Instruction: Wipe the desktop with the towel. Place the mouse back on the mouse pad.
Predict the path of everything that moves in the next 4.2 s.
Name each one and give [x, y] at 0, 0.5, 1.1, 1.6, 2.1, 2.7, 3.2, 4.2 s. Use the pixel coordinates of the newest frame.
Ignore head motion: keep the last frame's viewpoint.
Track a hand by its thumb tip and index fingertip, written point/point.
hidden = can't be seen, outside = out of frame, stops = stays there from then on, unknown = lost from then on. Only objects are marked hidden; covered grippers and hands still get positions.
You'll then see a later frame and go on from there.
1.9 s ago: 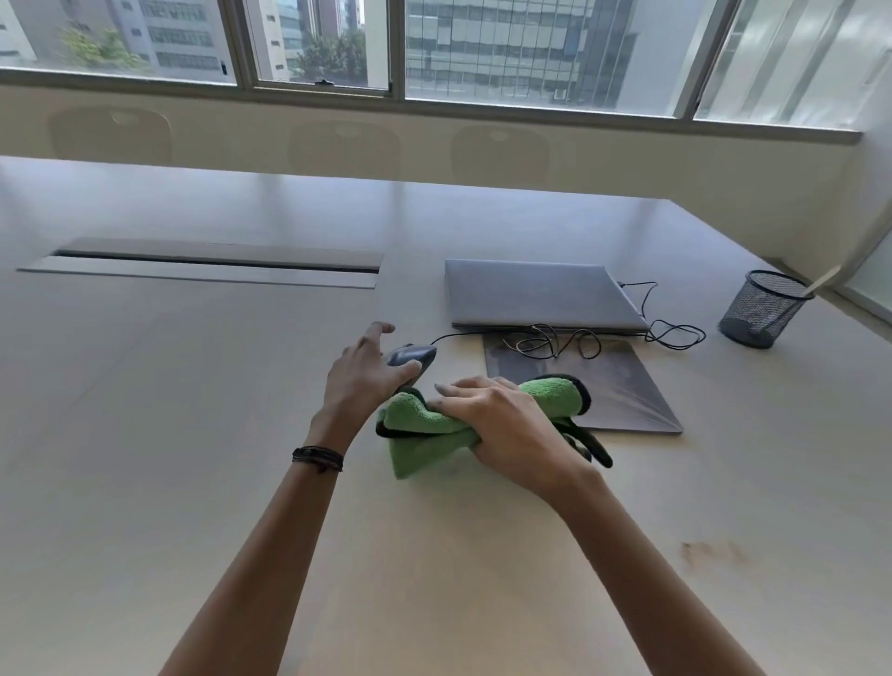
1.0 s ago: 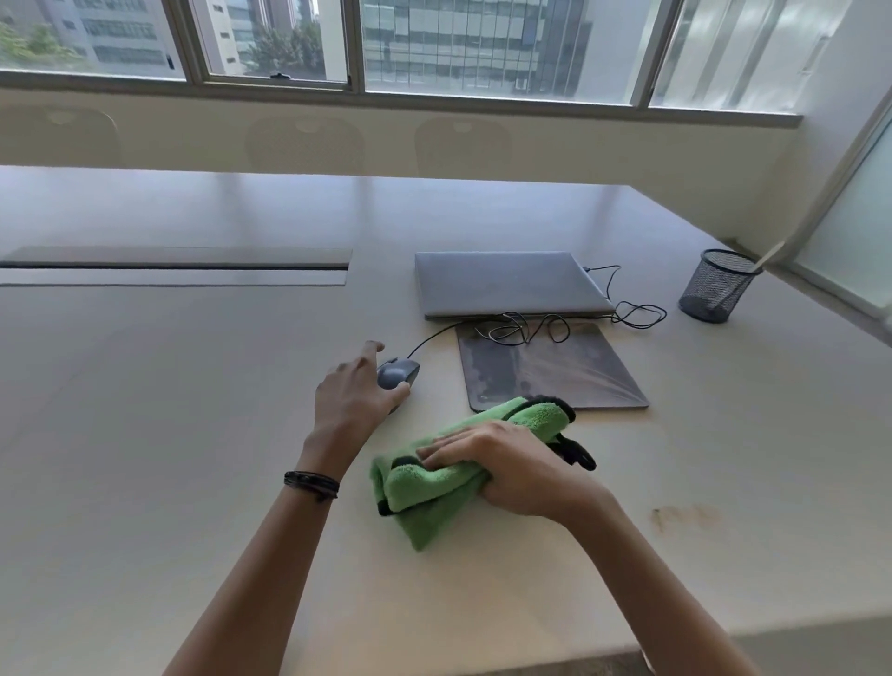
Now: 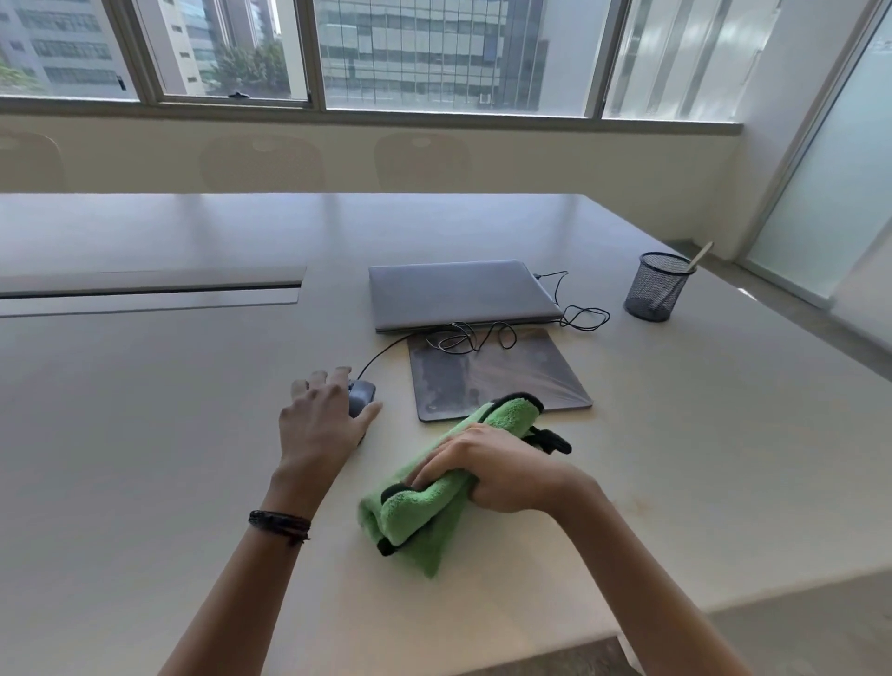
green towel with black trim: [449, 477] [708, 409] [633, 469] [631, 529] [659, 600] outside outside [871, 428]
left hand: [378, 395]/[345, 364] [462, 408]/[454, 376] [448, 415]/[452, 395] [448, 422]/[451, 403] [453, 431]/[453, 410] [447, 428]/[448, 409] [478, 423]/[486, 401] [850, 379]/[838, 388]
right hand: [476, 479]/[406, 480] [694, 417]/[654, 377] [615, 475]/[572, 422] [660, 556]/[580, 516] [635, 634]/[590, 552] outside/[814, 624] outside [833, 411]/[875, 386]

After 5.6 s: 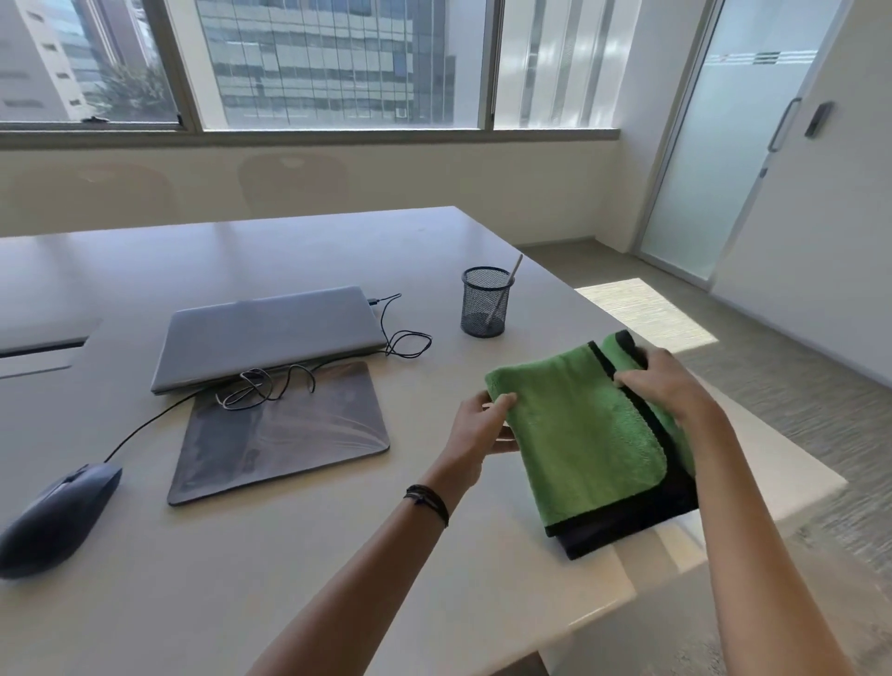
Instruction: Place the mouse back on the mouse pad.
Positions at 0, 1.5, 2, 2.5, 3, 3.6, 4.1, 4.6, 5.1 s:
green towel with black trim: [596, 443] [579, 442] stops
grey patterned mouse pad: [283, 429] [283, 429] [283, 429] [288, 424] [297, 432] [301, 473] [301, 524] [305, 542] [305, 542]
left hand: [514, 396]/[520, 399] [228, 453]/[216, 421] [212, 448]/[211, 427] [192, 439]/[193, 423] [195, 443]/[194, 423] [180, 485]/[183, 470] [168, 556]/[175, 538] [169, 580]/[174, 546] [104, 502]/[111, 483]
right hand: [614, 384]/[610, 366] [382, 415]/[367, 397] [364, 425]/[352, 401] [367, 409]/[363, 390] [381, 405]/[372, 395] [402, 433]/[392, 425] [413, 502]/[405, 489] [431, 530]/[418, 517] [410, 436]/[400, 438]

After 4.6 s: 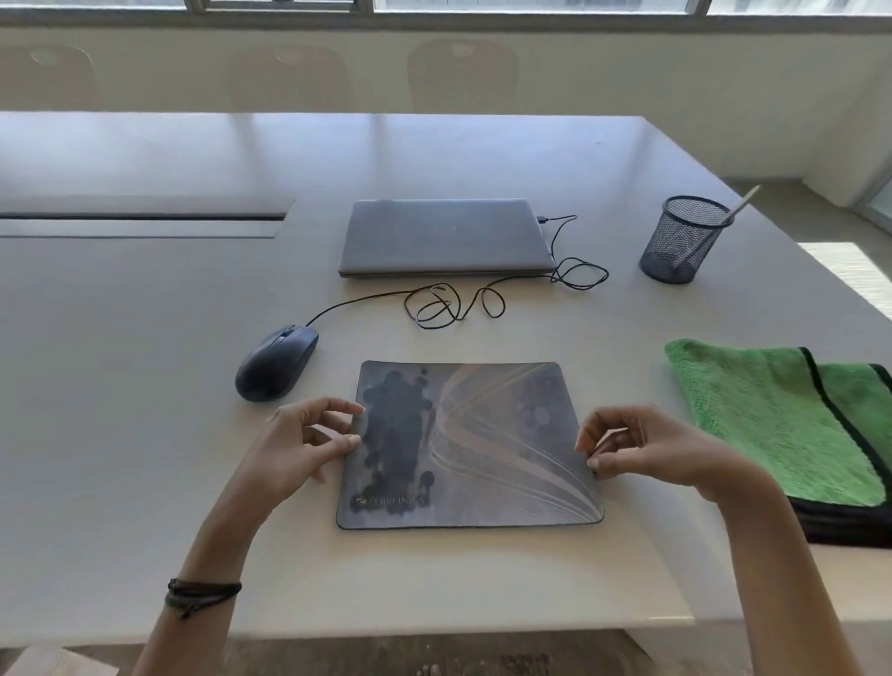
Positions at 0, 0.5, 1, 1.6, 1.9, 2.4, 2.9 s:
dark wired mouse: [276, 362] [276, 362] [283, 360] [310, 357] [374, 372] [450, 400] [471, 407]
left hand: [358, 439]/[365, 413] [318, 362]/[323, 347] [311, 354]/[285, 328] [341, 352]/[302, 304] [399, 370]/[374, 325] [472, 395]/[452, 350] [497, 398]/[473, 353]
right hand: [591, 472]/[582, 456] [580, 373]/[570, 372] [557, 362]/[542, 363] stops

